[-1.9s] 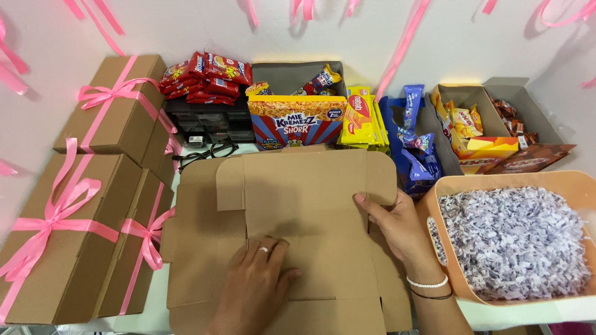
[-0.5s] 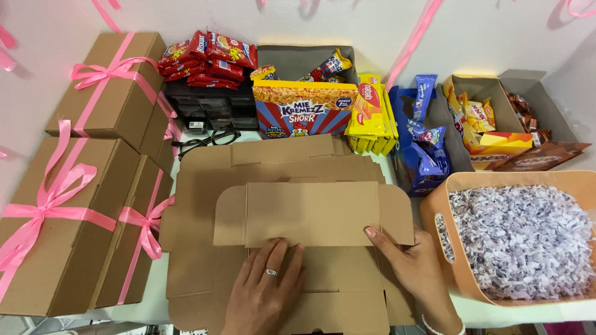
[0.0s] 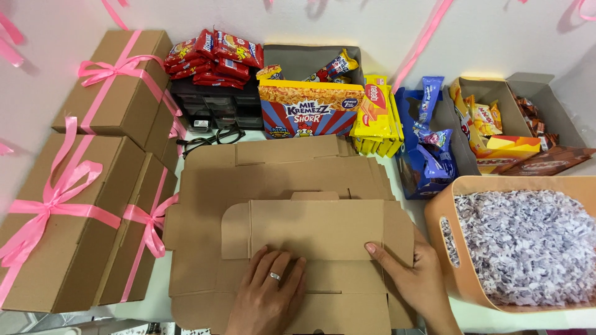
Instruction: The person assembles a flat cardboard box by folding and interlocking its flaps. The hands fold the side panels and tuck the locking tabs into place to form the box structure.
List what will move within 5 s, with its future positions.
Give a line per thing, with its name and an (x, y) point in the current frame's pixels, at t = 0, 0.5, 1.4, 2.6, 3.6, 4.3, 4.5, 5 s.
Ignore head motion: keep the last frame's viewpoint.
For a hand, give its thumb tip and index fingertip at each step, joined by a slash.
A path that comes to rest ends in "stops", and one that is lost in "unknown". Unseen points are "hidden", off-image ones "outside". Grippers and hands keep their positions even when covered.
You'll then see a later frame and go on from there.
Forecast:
left hand: (302, 269)/(302, 262) (295, 277)/(300, 266) (297, 262)/(292, 223) (296, 261)/(297, 205) (276, 274)/(269, 207) (267, 277)/(276, 203) stops
right hand: (373, 247)/(380, 231) (375, 246)/(403, 207) (322, 264)/(324, 269) (339, 260)/(358, 229) (340, 260)/(369, 231) (353, 271)/(371, 235) (351, 271)/(370, 236) (356, 267)/(376, 230)

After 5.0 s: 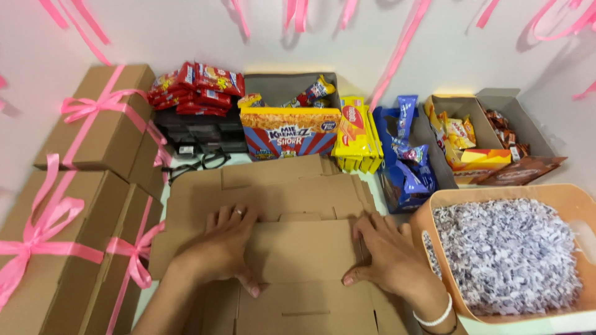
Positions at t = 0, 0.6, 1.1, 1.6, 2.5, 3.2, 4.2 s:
flat brown cardboard box blank: (304, 288) (302, 268) (298, 249) (301, 253) (300, 250) (305, 249) (302, 245)
left hand: (252, 302)/(260, 225) (244, 251)/(241, 200) (244, 232)/(257, 227) (265, 238)/(258, 220) (283, 235)/(270, 227) (263, 229)/(261, 211) (275, 216)/(258, 175)
right hand: (343, 285)/(361, 246) (343, 247)/(351, 184) (335, 314)/(329, 240) (319, 231)/(330, 210) (322, 292)/(311, 234) (325, 220)/(344, 189) (315, 214)/(332, 168)

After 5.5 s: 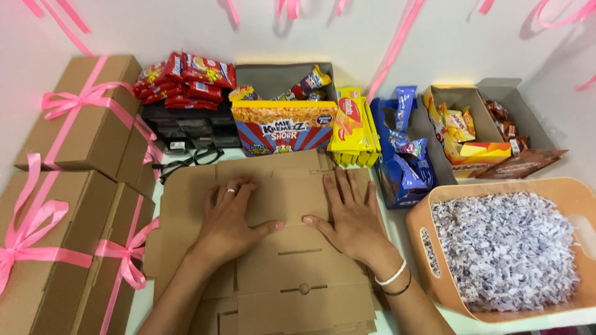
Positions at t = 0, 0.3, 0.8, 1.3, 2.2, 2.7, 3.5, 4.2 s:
flat brown cardboard box blank: (298, 247) (298, 247) (298, 246) (297, 246) (298, 249) (291, 249) (294, 319) (281, 250)
left hand: (282, 223)/(258, 187) (283, 219)/(258, 188) (281, 220)/(258, 187) (272, 226)/(255, 188) (271, 232)/(252, 185) (265, 227)/(233, 167) outside/(306, 297) (214, 213)/(219, 199)
right hand: (305, 215)/(326, 178) (295, 219)/(325, 183) (287, 220)/(322, 193) (311, 216)/(324, 189) (332, 206)/(356, 171) (367, 194)/(370, 180) (354, 277)/(348, 204) (362, 234)/(386, 190)

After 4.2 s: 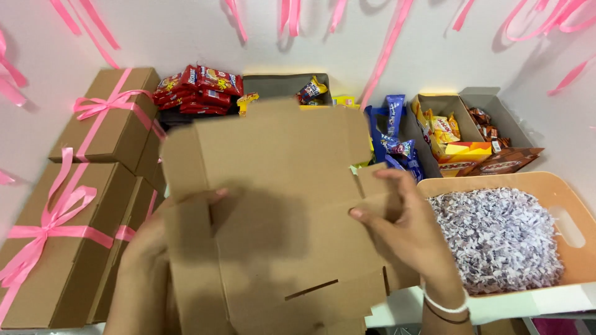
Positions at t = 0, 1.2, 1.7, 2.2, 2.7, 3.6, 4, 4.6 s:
flat brown cardboard box blank: (284, 228) (291, 244) (293, 262) (294, 263) (296, 265) (289, 268) stops
left hand: (227, 195)/(230, 185) (255, 198)/(248, 199) (249, 259)/(267, 224) (263, 287)/(259, 245) (264, 333)/(257, 236) (272, 249)/(260, 225) stops
right hand: (356, 213)/(376, 176) (305, 239)/(306, 228) (309, 250)/(310, 242) (366, 268)/(363, 278) (340, 239)/(332, 211) (324, 229)/(316, 207) (313, 233)/(305, 215) (295, 237)/(293, 225)

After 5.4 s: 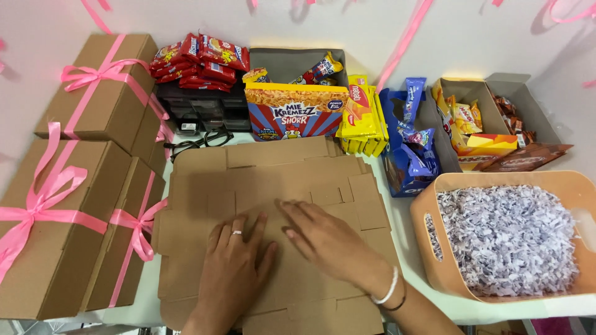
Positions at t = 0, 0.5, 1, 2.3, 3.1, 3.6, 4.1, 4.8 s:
flat brown cardboard box blank: (293, 263) (290, 262) (293, 260) (296, 265) (299, 263) (302, 260) (301, 253) (302, 252)
left hand: (274, 246)/(263, 215) (272, 244)/(261, 216) (267, 237)/(262, 219) (251, 326)/(266, 252) (241, 249)/(242, 228) (248, 234)/(242, 228) (259, 238)/(253, 187) (281, 237)/(262, 189)
right hand: (285, 233)/(277, 201) (331, 226)/(321, 206) (340, 221)/(333, 204) (366, 226)/(336, 211) (336, 180)/(360, 211) (335, 229)/(348, 184) (336, 219)/(337, 177) (322, 231)/(333, 174)

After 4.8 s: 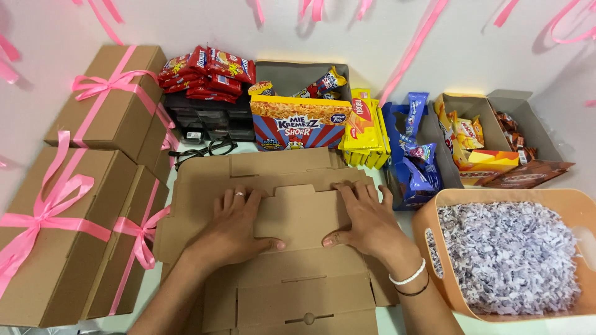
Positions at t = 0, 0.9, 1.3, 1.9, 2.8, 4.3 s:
left hand: (281, 248)/(264, 200) (295, 255)/(269, 198) (295, 248)/(268, 200) (275, 258)/(268, 197) (257, 263)/(266, 198) (296, 254)/(299, 181)
right hand: (322, 244)/(334, 186) (298, 251)/(321, 192) (319, 251)/(320, 189) (325, 253)/(329, 191) (336, 242)/(336, 193) (318, 248)/(330, 187)

